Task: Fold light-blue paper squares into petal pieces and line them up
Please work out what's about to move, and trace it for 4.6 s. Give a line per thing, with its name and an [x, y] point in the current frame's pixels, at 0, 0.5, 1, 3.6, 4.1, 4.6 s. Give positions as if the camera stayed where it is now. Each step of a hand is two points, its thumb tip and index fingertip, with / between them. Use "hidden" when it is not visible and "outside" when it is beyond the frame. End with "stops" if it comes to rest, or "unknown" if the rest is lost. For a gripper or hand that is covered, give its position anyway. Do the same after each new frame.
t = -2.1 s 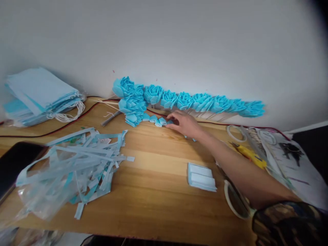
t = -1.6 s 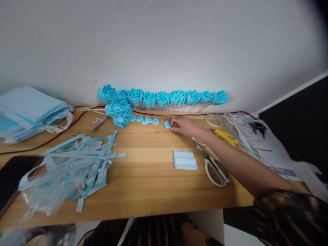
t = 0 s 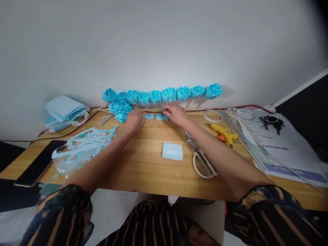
folded blue petal: [166, 118] [162, 116] hidden [173, 118] stops
folded blue petal: [159, 117] [157, 116] hidden [166, 117] stops
folded blue petal: [151, 116] [147, 117] [146, 118] [160, 117] stops
left hand: [145, 118]/[148, 115] [142, 121]/[147, 120] [142, 121]/[145, 122] [137, 121]/[141, 119] [143, 120]/[147, 117] [152, 123]/[156, 119]
right hand: [162, 113]/[162, 112] [160, 118]/[156, 117] [149, 117]/[147, 113] [178, 213]/[174, 205] [170, 151]/[169, 153] [168, 152]/[169, 155]

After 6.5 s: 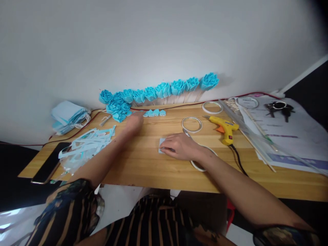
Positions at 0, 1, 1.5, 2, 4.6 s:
left hand: [142, 116]/[146, 111] [143, 118]/[148, 115] [143, 114]/[148, 111] [150, 115]/[156, 112] [130, 116]/[135, 116]
right hand: [162, 149]/[163, 151] [161, 149]/[162, 151] [165, 139]/[162, 142] [167, 134]/[164, 135] [163, 140]/[165, 143]

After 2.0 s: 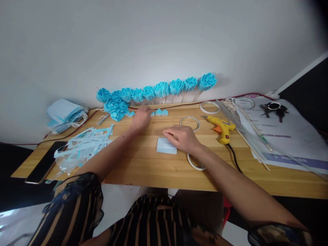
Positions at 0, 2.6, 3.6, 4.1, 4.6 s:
left hand: [148, 115]/[154, 112] [129, 115]/[133, 115] [139, 115]/[140, 116] [147, 116]/[148, 111] [151, 115]/[151, 111]
right hand: [165, 133]/[163, 135] [161, 139]/[163, 143] stops

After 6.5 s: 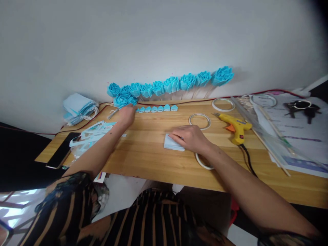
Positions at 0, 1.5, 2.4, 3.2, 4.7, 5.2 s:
light-blue paper square: [173, 143] [173, 143] [175, 139] [170, 134] [164, 124] [164, 124]
left hand: [134, 111]/[137, 111] [166, 129]/[170, 128] [176, 148]/[175, 150] [171, 133]/[171, 134] [168, 125]/[169, 125] [168, 126]/[169, 126]
right hand: [170, 135]/[175, 140] [181, 130]/[184, 132] [175, 135]/[177, 136] [175, 127]/[175, 130] [175, 128]/[174, 129] [175, 127]/[176, 123]

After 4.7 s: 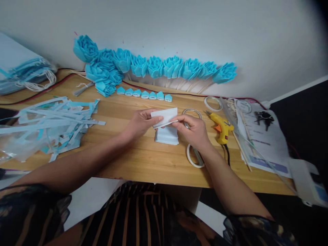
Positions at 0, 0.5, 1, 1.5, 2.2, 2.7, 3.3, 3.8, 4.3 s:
left hand: [167, 118]/[165, 118] [166, 119]/[165, 119] [166, 123]/[167, 111] [165, 122]/[167, 109] [164, 116]/[161, 122] [168, 120]/[162, 126] [166, 119]/[160, 129] [167, 122]/[160, 131] [166, 121]/[163, 125]
right hand: [173, 123]/[171, 123] [172, 121]/[174, 117] [172, 122]/[174, 106] [168, 126]/[168, 107] [172, 123]/[172, 104] [168, 128]/[162, 126] [170, 123]/[171, 123] [170, 123]/[170, 110] [169, 124]/[168, 117]

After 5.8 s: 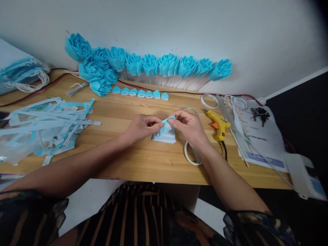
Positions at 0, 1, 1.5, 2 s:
left hand: [166, 125]/[162, 131] [166, 120]/[160, 128] [164, 118]/[161, 124] [165, 121]/[161, 124]
right hand: [167, 120]/[169, 119] [172, 123]/[165, 124] [176, 115]/[168, 111] [166, 123]/[167, 125]

